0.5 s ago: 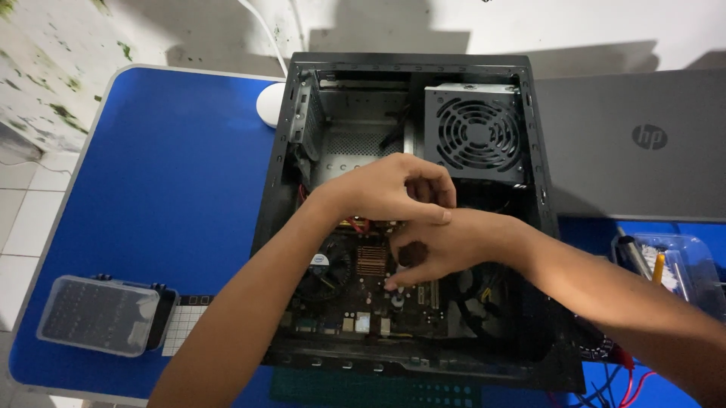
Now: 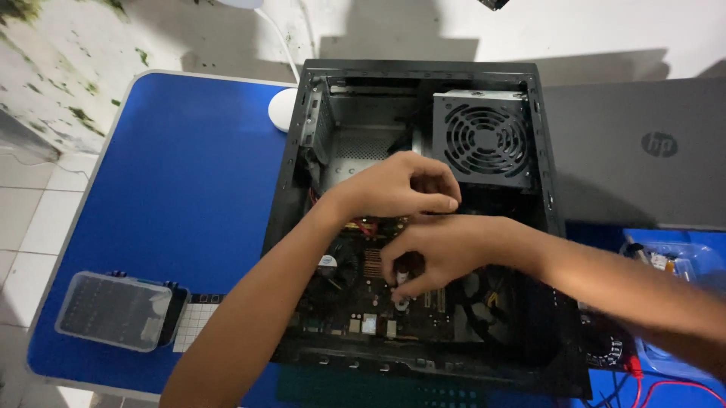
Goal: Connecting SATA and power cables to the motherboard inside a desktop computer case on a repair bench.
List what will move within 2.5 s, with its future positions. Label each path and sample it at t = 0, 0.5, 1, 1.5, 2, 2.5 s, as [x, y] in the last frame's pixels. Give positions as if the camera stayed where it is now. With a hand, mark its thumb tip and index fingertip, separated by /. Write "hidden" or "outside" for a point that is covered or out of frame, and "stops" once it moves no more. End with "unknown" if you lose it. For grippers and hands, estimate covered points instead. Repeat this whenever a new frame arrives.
small black and silver screwdriver: [403, 278] [390, 285] [390, 272] stops
left hand: [460, 212]/[463, 203] [454, 194]/[457, 195] [460, 195]/[461, 195] [460, 195]/[460, 194] [455, 193]/[459, 193] [453, 191]/[459, 192]
right hand: [393, 297]/[391, 288] [393, 301]/[381, 297] [378, 298]/[383, 287] [383, 297]/[394, 283] [395, 294]/[383, 286] [382, 296]/[401, 280]

